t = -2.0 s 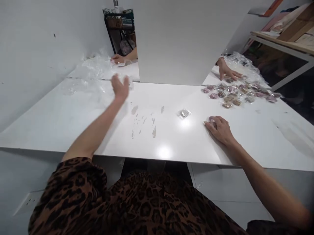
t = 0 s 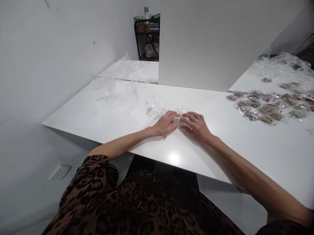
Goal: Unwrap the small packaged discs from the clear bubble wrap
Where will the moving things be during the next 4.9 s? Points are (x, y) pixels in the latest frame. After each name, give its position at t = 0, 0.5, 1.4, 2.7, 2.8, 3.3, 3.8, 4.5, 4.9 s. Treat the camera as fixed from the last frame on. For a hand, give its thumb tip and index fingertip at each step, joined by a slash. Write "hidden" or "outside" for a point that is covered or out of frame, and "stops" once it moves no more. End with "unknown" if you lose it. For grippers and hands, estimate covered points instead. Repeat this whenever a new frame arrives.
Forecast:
clear plastic wrap sheet: (178, 119) (178, 119) (194, 109) (186, 142) (188, 144) (189, 136) (191, 143) (190, 142) (194, 143)
packaged pink disc: hidden hidden hidden (182, 117) (189, 123) (181, 117) (181, 125) (173, 120) (175, 131)
left hand: (178, 124)/(180, 116) (174, 123)/(173, 113) (185, 117)/(181, 113) (168, 112)/(173, 112) (174, 117)/(173, 112) (168, 123)/(164, 118) (181, 116)/(177, 118) (175, 109)/(170, 113) (176, 112)/(172, 114)
right hand: (183, 124)/(181, 120) (180, 111)/(185, 110) (190, 126)/(193, 118) (195, 120)/(199, 121) (191, 120)/(197, 122) (216, 108)/(219, 112) (209, 107)/(211, 111) (202, 113)/(203, 110) (194, 114)/(203, 116)

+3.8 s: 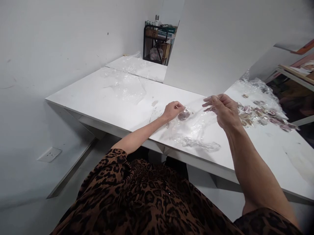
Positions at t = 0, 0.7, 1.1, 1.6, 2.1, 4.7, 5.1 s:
clear plastic wrap sheet: (192, 127) (191, 128) (193, 130) (188, 125) (199, 118) (134, 48) (131, 75)
packaged pink disc: (184, 116) (177, 112) (176, 122) (173, 120) (184, 113) (186, 121) (182, 121)
packaged gold disc: hidden hidden hidden hidden (186, 117) (199, 122) hidden
left hand: (186, 107)/(182, 109) (182, 101)/(178, 103) (182, 104)/(179, 105) (189, 92)/(183, 95) (179, 99)/(176, 99) (135, 51)/(126, 46) (133, 92)/(133, 89)
right hand: (212, 97)/(211, 102) (203, 105)/(202, 105) (196, 106)/(202, 110) (184, 114)/(186, 106) (197, 97)/(202, 101) (210, 119)/(214, 115) (181, 123)/(179, 117)

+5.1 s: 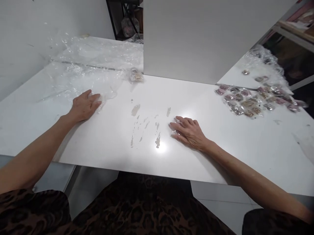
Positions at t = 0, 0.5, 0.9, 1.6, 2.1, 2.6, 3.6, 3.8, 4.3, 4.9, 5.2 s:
clear plastic wrap sheet: (86, 75) (90, 62) (90, 54) hidden hidden hidden hidden hidden hidden hidden hidden
clear plastic wrap sheet: (136, 76) (136, 76) (135, 74) (153, 77) (175, 109) (193, 124) (186, 134) (188, 134) (195, 133) (192, 117) (193, 116)
packaged dark purple disc: hidden hidden hidden hidden hidden hidden hidden hidden (177, 126) (171, 108) (185, 107)
left hand: (101, 102)/(101, 95) (79, 65)/(72, 71) (138, 83)/(136, 77) (143, 75)/(144, 76) (164, 121)/(161, 103) (160, 101)/(157, 101) (193, 127)/(191, 133) (188, 129)/(191, 135) (189, 107)/(185, 122) (168, 77)/(174, 94) (192, 71)/(193, 91)

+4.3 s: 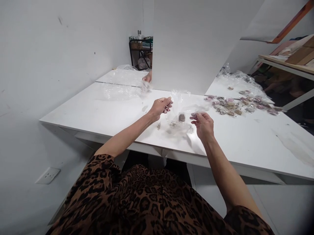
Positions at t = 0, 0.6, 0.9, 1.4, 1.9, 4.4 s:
clear plastic wrap sheet: (181, 114) (178, 105) (178, 103) (177, 105) (182, 119) (178, 118)
packaged brown disc: (182, 117) hidden hidden hidden (175, 108) (161, 111)
packaged dark purple disc: (168, 106) (165, 98) (171, 96) (175, 86) (174, 120) (171, 122)
left hand: (173, 96)/(171, 104) (162, 82)/(165, 90) (171, 78)/(174, 87) (178, 70)/(180, 80) (172, 91)/(165, 97) (155, 114)/(146, 103)
right hand: (195, 111)/(198, 115) (211, 114)/(210, 116) (178, 116)/(176, 109) (179, 109)/(189, 94) (180, 92)/(184, 101) (194, 80)/(193, 87)

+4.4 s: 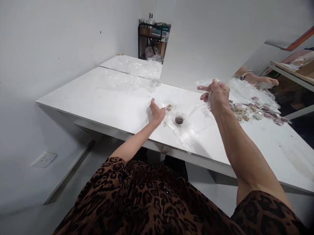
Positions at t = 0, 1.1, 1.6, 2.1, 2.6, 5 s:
clear plastic wrap sheet: (189, 117) (186, 125) (188, 129) (192, 127) (192, 127) hidden
clear plastic wrap sheet: (153, 84) (153, 84) (153, 84) (153, 84) hidden (166, 81)
packaged brown disc: (169, 108) (176, 109) (174, 102) (172, 94) hidden hidden
packaged dark purple disc: (179, 120) hidden hidden (167, 100) hidden hidden
left hand: (163, 110)/(154, 97) (173, 98)/(173, 102) (176, 113)/(177, 106) (171, 95)/(169, 89) (203, 98)/(207, 104) (157, 77)/(157, 79)
right hand: (213, 78)/(211, 86) (217, 102)/(216, 111) (217, 110)/(217, 119) (226, 112)/(238, 108) (205, 110)/(206, 103) unknown

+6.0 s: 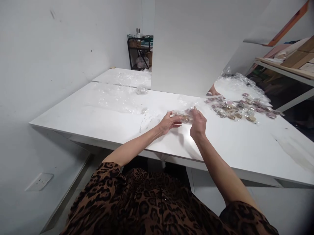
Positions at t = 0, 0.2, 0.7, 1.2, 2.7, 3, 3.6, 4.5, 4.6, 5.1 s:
clear plastic wrap sheet: (183, 115) (184, 115) (190, 104) (184, 126) (207, 95) (193, 125) (176, 141) (176, 141) (176, 141) (162, 132)
packaged tan disc: (185, 119) (180, 117) (173, 118) (170, 116) (173, 121) (154, 110) (190, 113) (239, 124) stops
packaged olive-gold disc: hidden hidden hidden hidden (173, 116) (149, 105) (189, 102) (253, 120) stops
left hand: (184, 117)/(178, 113) (177, 115)/(176, 113) (169, 109)/(174, 110) (167, 103)/(167, 106) (174, 114)/(173, 114) (153, 103)/(152, 101) (191, 102)/(188, 98) (165, 137)/(159, 120) (163, 145)/(160, 124) (159, 124)/(155, 126)
right hand: (193, 108)/(191, 111) (196, 108)/(193, 110) (204, 107)/(200, 108) (203, 123)/(224, 106) (236, 50)/(232, 50) (213, 106)/(214, 106) (191, 108)/(191, 107) unknown

